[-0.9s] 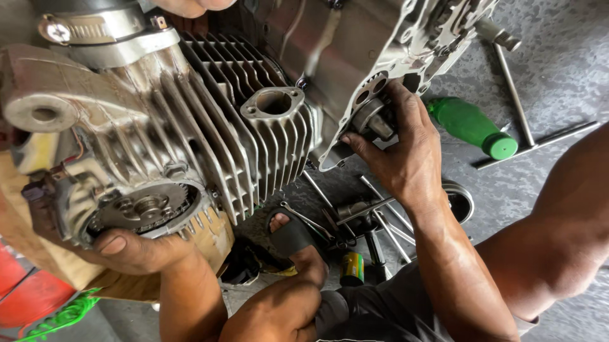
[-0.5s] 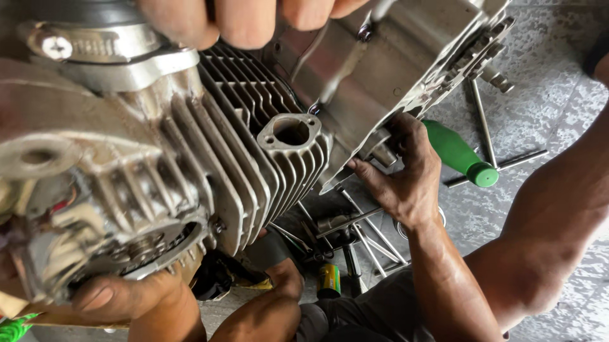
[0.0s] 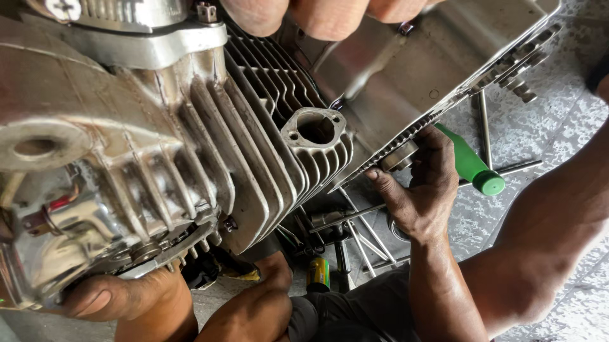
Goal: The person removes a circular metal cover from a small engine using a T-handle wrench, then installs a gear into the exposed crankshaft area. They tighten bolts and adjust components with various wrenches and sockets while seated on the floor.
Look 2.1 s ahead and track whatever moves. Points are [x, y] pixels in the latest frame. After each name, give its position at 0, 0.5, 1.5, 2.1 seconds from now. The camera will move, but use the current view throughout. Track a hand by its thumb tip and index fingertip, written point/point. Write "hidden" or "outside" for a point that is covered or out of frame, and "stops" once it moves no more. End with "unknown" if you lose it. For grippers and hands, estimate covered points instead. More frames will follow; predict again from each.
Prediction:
perforated steel crankshaft gear: [398, 150] [393, 152] [371, 126] [367, 123]
left hand: [93, 299]/[17, 257] [82, 295]/[10, 255] [64, 265]/outside [67, 279]/outside
right hand: [368, 176]/[410, 126] [359, 164]/[401, 115] [345, 151]/[392, 105] [344, 148]/[390, 104]

